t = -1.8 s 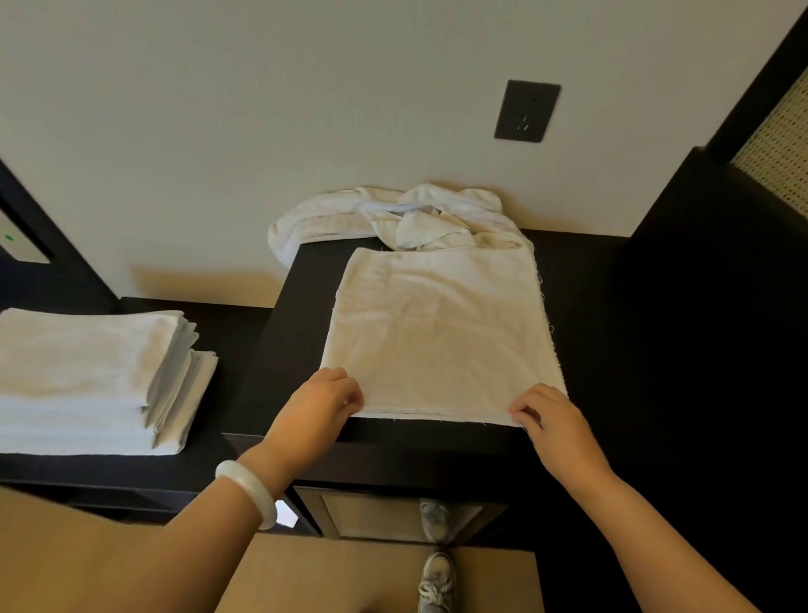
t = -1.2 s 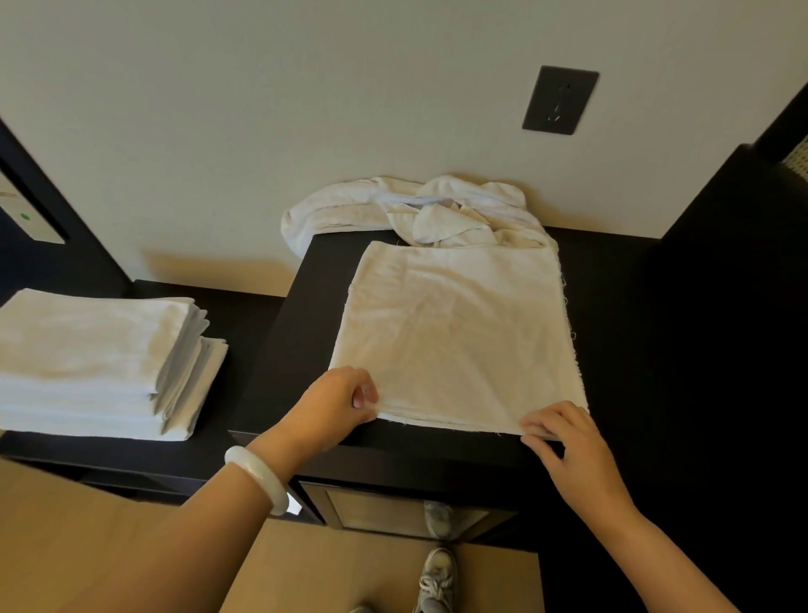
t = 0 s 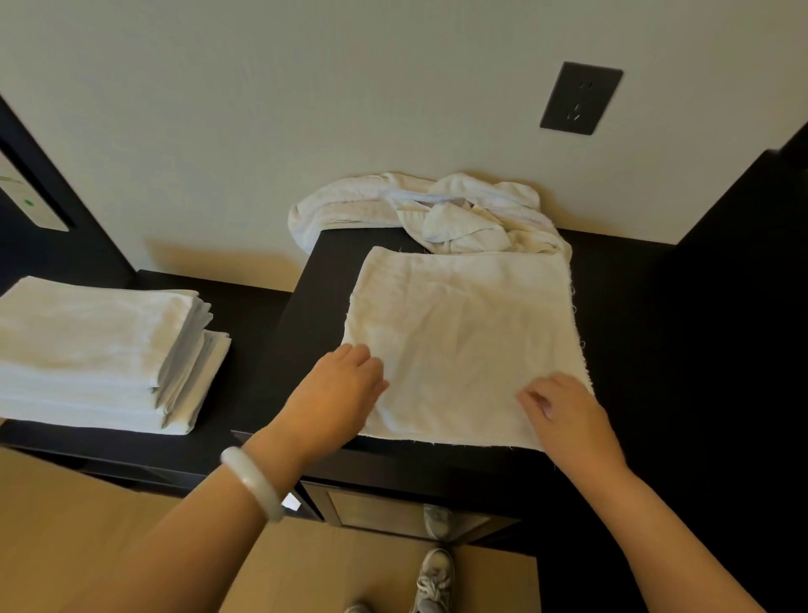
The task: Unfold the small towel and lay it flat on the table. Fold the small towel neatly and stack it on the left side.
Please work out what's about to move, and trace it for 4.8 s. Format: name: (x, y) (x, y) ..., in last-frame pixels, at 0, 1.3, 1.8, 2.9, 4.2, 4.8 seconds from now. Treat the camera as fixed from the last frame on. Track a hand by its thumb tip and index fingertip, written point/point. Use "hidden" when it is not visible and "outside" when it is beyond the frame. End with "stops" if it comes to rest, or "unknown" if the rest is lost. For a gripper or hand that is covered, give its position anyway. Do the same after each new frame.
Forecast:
small white towel with frayed edges: (467, 341) (473, 374) (476, 366) (476, 368) (478, 339) (480, 342)
left hand: (390, 382)/(383, 378) (455, 324)/(453, 294) (465, 302)/(461, 276) (441, 338)/(435, 313) (435, 327)/(423, 294) (400, 402)/(399, 352)
right hand: (522, 392)/(516, 397) (467, 335)/(473, 304) (493, 310)/(506, 281) (526, 346)/(539, 316) (536, 344)/(553, 318) (556, 406)/(563, 367)

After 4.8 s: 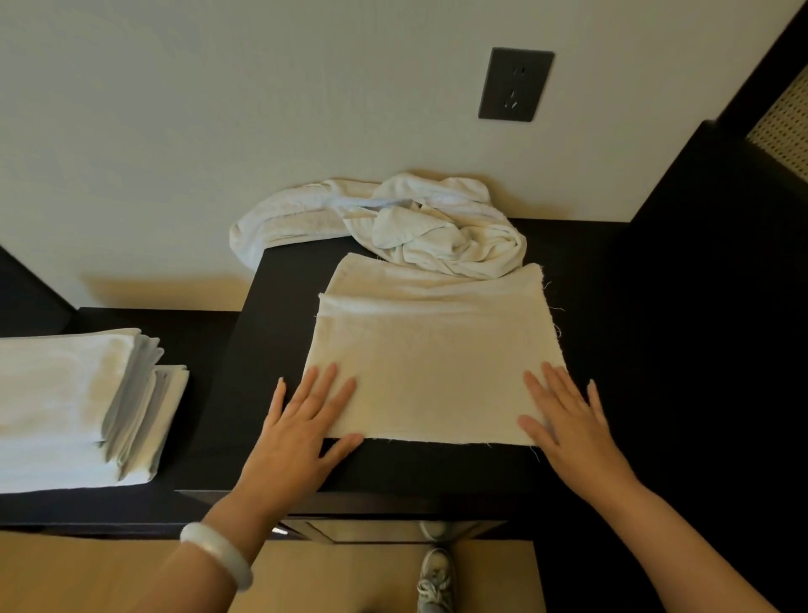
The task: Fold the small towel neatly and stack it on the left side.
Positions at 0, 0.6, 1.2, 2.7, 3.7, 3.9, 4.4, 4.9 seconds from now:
small white towel with frayed edges: (438, 354) (441, 348) (422, 409) (415, 370) (401, 369) (405, 370) (418, 367) (412, 367)
left hand: (357, 433)/(354, 376) (366, 442)/(377, 424) (334, 443)/(345, 452) (306, 321)/(293, 305) (495, 365)/(496, 326) (469, 365)/(469, 330) (360, 352)/(349, 312) (288, 381)/(283, 387)
right hand: (522, 412)/(527, 367) (484, 441)/(477, 426) (535, 457)/(522, 445) (503, 306)/(516, 294) (502, 328)/(501, 303) (496, 337)/(499, 306) (409, 342)/(413, 305) (328, 347)/(315, 313)

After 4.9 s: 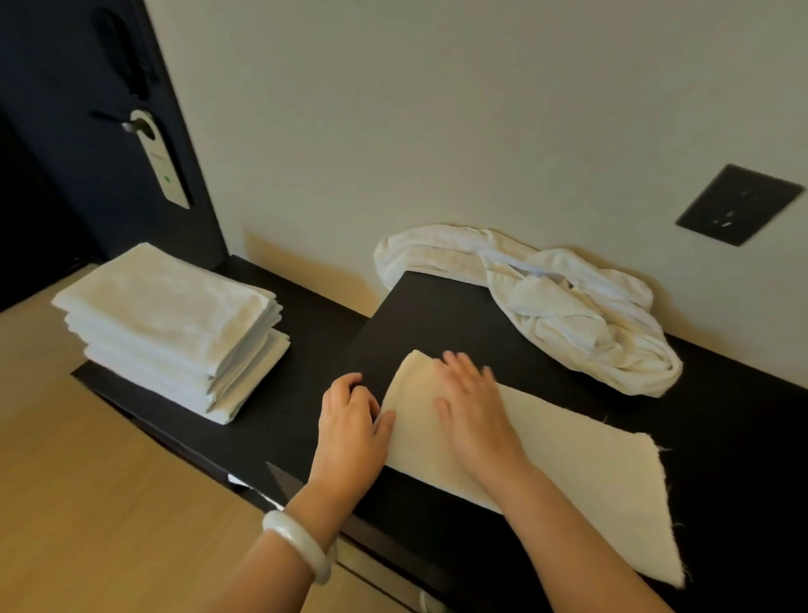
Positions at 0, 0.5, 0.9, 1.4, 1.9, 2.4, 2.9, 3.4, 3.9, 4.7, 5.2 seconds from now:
left hand: (393, 408)/(386, 411) (382, 430)/(387, 436) (428, 400)/(431, 361) (455, 415)/(452, 369) (456, 414)/(452, 369) (454, 414)/(452, 369) (454, 415)/(452, 370) (455, 415)/(452, 370) (456, 415)/(453, 369) (458, 420)/(456, 372) (452, 449)/(449, 409)
right hand: (440, 391)/(439, 353) (396, 391)/(397, 355) (428, 376)/(432, 345) (519, 429)/(534, 390) (518, 435)/(540, 394) (636, 479)/(668, 449) (652, 560)/(667, 567) (661, 533)/(679, 509) (572, 442)/(603, 411) (512, 457)/(528, 413) (654, 506)/(681, 478)

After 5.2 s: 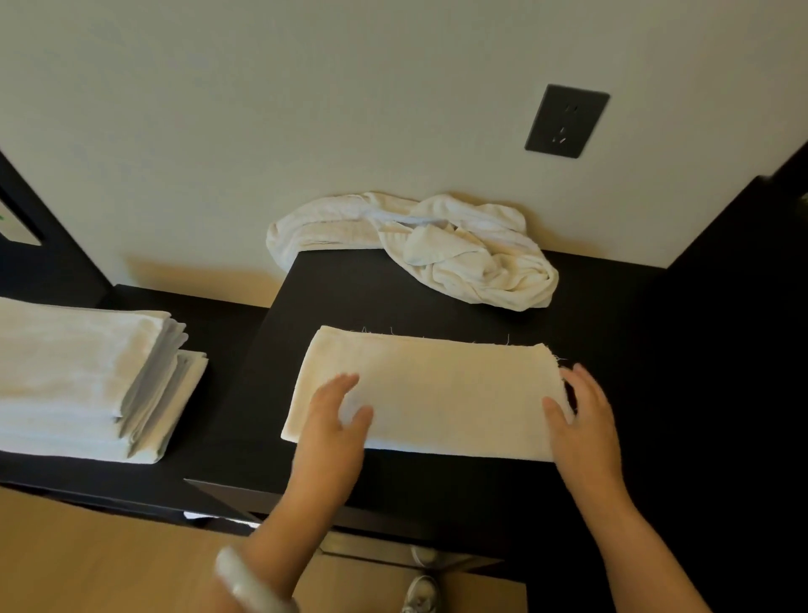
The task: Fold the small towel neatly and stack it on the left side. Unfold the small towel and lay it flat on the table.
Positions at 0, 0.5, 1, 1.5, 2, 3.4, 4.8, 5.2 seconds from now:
small white towel with frayed edges: (433, 393) (435, 392) (420, 384) (391, 379) (407, 376) (76, 374) (153, 332) (153, 332)
left hand: (364, 403)/(356, 369) (361, 439)/(377, 440) (350, 392)/(345, 399) (280, 371)/(274, 370) (307, 327)/(296, 344) outside (35, 345)/(48, 304) (236, 261)/(256, 236)
right hand: (549, 395)/(567, 366) (531, 462)/(517, 451) (514, 399)/(513, 405) (497, 374)/(502, 371) (494, 329)/(488, 318) (118, 347)/(135, 344) (109, 330)/(139, 296) (316, 269)/(343, 230)

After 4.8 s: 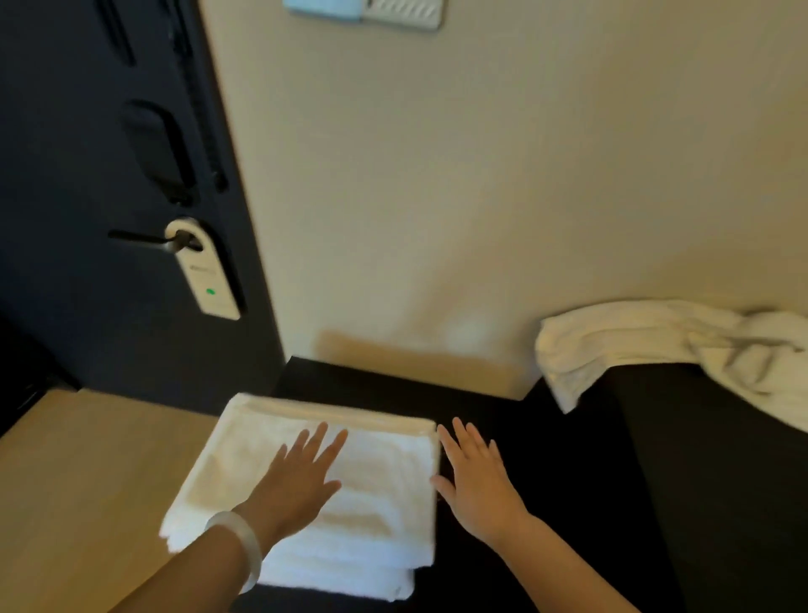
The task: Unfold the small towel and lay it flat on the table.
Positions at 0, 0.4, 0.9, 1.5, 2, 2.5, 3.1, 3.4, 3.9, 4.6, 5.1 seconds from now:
small white towel: (761, 377) (761, 377) (762, 394) outside outside outside (773, 437) outside outside outside outside
left hand: (342, 477)/(345, 424) (633, 407)/(627, 368) outside/(785, 344) outside outside outside (798, 444)/(799, 421) outside outside outside outside
right hand: (431, 465)/(443, 417) (718, 417)/(735, 368) outside outside outside outside outside outside outside outside outside

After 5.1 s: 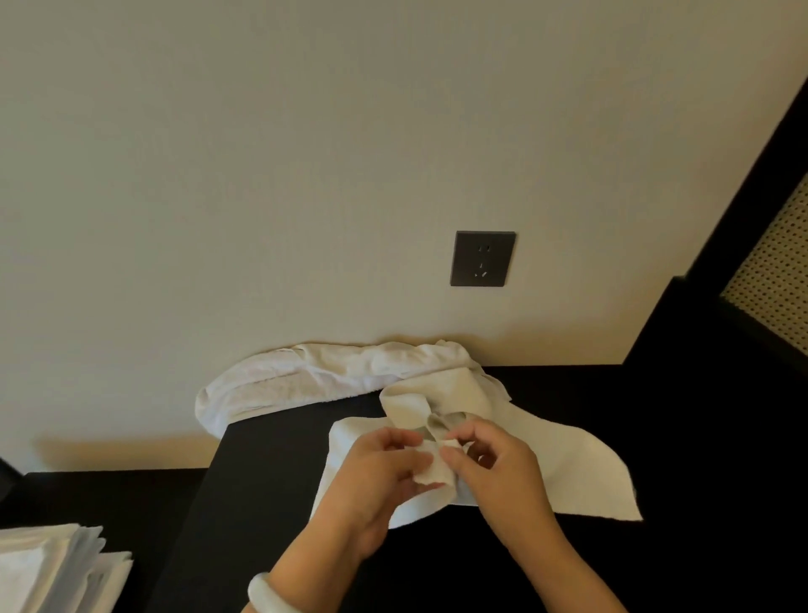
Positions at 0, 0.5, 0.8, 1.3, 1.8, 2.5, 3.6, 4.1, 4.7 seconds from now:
small white towel: (461, 442) (474, 446) (472, 456) (496, 471) (484, 478) (471, 460) (456, 371) (471, 307) (425, 530)
left hand: (427, 460)/(425, 446) (445, 488)/(474, 459) (408, 467)/(435, 456) (433, 420)/(456, 413) (406, 405)/(414, 414) (294, 370)/(297, 372) (241, 208)/(254, 208) (233, 158)/(234, 149) outside
right hand: (442, 448)/(443, 443) (461, 494)/(461, 471) (528, 458)/(521, 457) (582, 474)/(587, 459) (620, 460)/(619, 457) (624, 390)/(635, 377) (695, 246)/(695, 212) (730, 209)/(727, 193) outside

